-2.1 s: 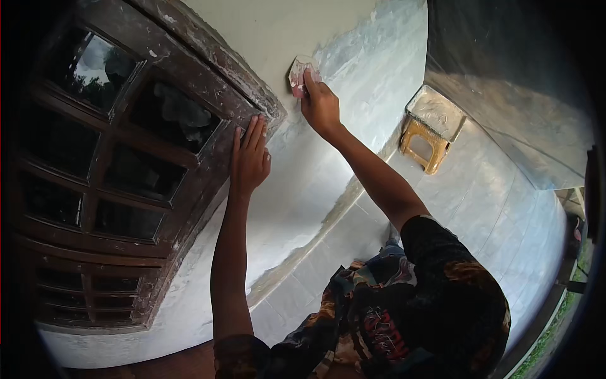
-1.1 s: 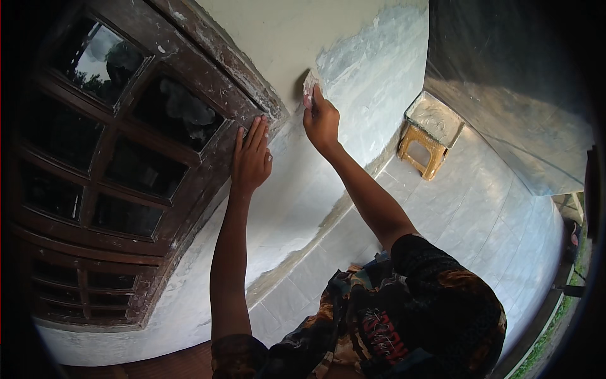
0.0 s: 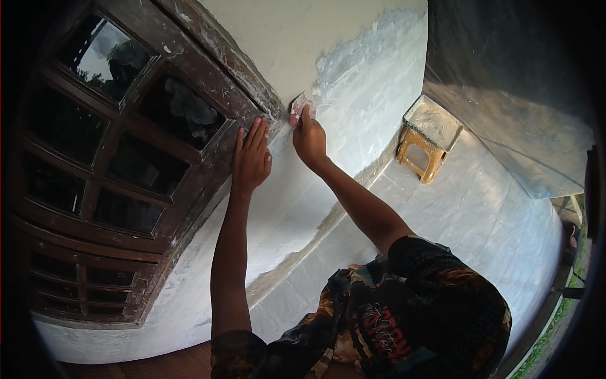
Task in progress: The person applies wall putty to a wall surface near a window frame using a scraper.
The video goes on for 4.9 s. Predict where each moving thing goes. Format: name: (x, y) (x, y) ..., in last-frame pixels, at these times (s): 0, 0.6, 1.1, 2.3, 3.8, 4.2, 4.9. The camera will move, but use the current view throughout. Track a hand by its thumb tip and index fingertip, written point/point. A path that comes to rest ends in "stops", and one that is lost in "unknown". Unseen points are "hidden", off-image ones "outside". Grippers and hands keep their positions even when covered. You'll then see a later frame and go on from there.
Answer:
red putty scraper: (300, 108) (291, 129) (292, 129) (308, 97) (317, 98) (303, 110) (313, 90)
right hand: (300, 127)/(306, 107) (290, 148)/(295, 125) (291, 147)/(296, 124) (303, 119)/(311, 96) (311, 118)/(320, 96) (298, 128)/(307, 109) (307, 108)/(317, 86)

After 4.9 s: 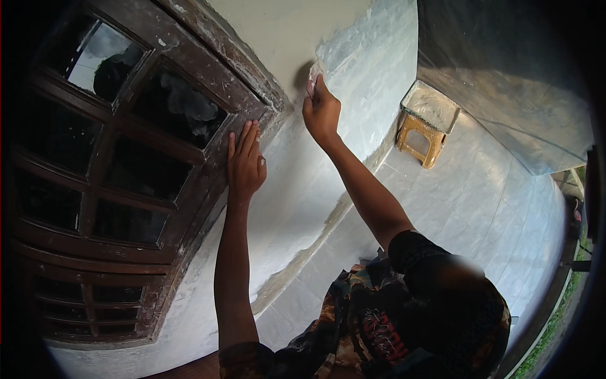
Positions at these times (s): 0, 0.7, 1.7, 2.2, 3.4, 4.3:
red putty scraper: (313, 80) (294, 121) (376, 112) (400, 105) (431, 113) (408, 115)
left hand: (256, 154)/(257, 129) (257, 154)/(258, 130) (343, 143)/(332, 118) (377, 120)/(367, 99) (424, 109)/(413, 104) (421, 117)/(412, 113)
right hand: (309, 99)/(317, 76) (297, 144)/(297, 120) (385, 113)/(377, 114) (408, 107)/(401, 109) (431, 114)/(432, 116) (411, 118)/(404, 116)

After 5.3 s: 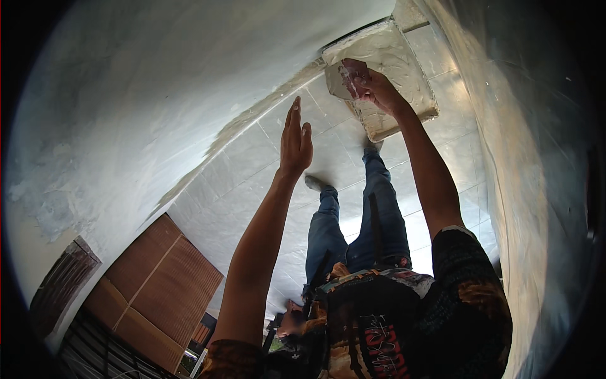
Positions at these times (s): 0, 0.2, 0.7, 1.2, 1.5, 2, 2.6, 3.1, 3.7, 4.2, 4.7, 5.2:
red putty scraper: (347, 79) (325, 100) (197, 196) (124, 229) (89, 221) (68, 213) (78, 192) (82, 189) (73, 193) (71, 188) (73, 201) (72, 197)
left hand: (307, 124)/(299, 98) (273, 138)/(260, 108) (158, 245)/(128, 230) (112, 271)/(86, 264) (91, 262)/(68, 257) (74, 256)/(54, 252) (75, 218)/(54, 220) (74, 214)/(54, 215) (75, 214)/(55, 213) stops
right hand: (355, 78)/(349, 75) (334, 102)/(327, 91) (209, 207)/(201, 187) (138, 238)/(126, 225) (102, 225)/(89, 221) (86, 206)/(66, 224) (96, 186)/(72, 202) (99, 182)/(75, 199) (91, 185)/(66, 205) (96, 183)/(63, 199) (93, 196)/(68, 211) (94, 193)/(68, 207)

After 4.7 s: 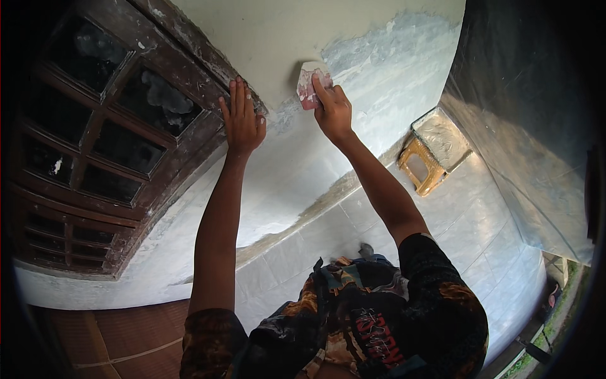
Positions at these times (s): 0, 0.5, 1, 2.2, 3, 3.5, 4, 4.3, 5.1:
red putty scraper: (312, 83) (315, 81) (313, 78) (322, 56) (308, 77) (312, 66) (315, 75) (322, 63) (309, 87)
right hand: (320, 103)/(313, 78) (322, 102)/(312, 79) (316, 101)/(310, 77) (323, 79)/(329, 53) (310, 98)/(314, 70) (309, 93)/(315, 64) (316, 101)/(314, 71) (331, 80)/(323, 57) (310, 105)/(310, 82)

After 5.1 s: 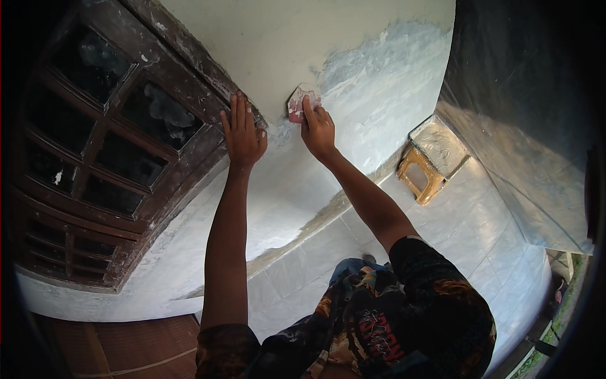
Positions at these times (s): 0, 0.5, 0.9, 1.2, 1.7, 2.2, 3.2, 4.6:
red putty scraper: (302, 102) (294, 109) (303, 91) (312, 92) (309, 84) (302, 84) (311, 98) (275, 137)
right hand: (305, 120)/(303, 97) (298, 127)/(297, 102) (309, 108)/(308, 85) (310, 116)/(313, 90) (306, 110)/(311, 83) (302, 109)/(306, 82) (308, 118)/(316, 95) (275, 154)/(283, 129)

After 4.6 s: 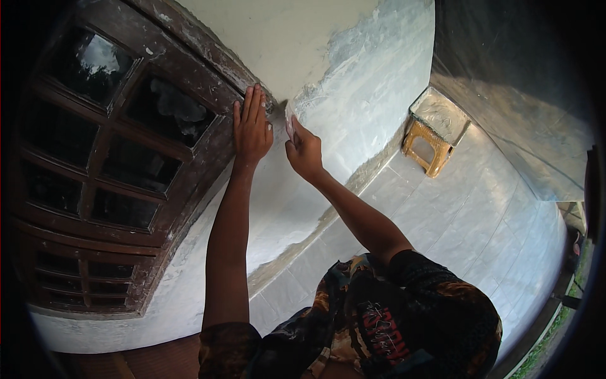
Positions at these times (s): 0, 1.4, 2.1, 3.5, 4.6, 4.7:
red putty scraper: (291, 120) (322, 77) (303, 108) (299, 90) (306, 100) (315, 90)
right hand: (293, 138)/(298, 111) (329, 94)/(321, 75) (308, 124)/(305, 102) (301, 110)/(307, 85) (308, 115)/(312, 91) (315, 110)/(320, 85)

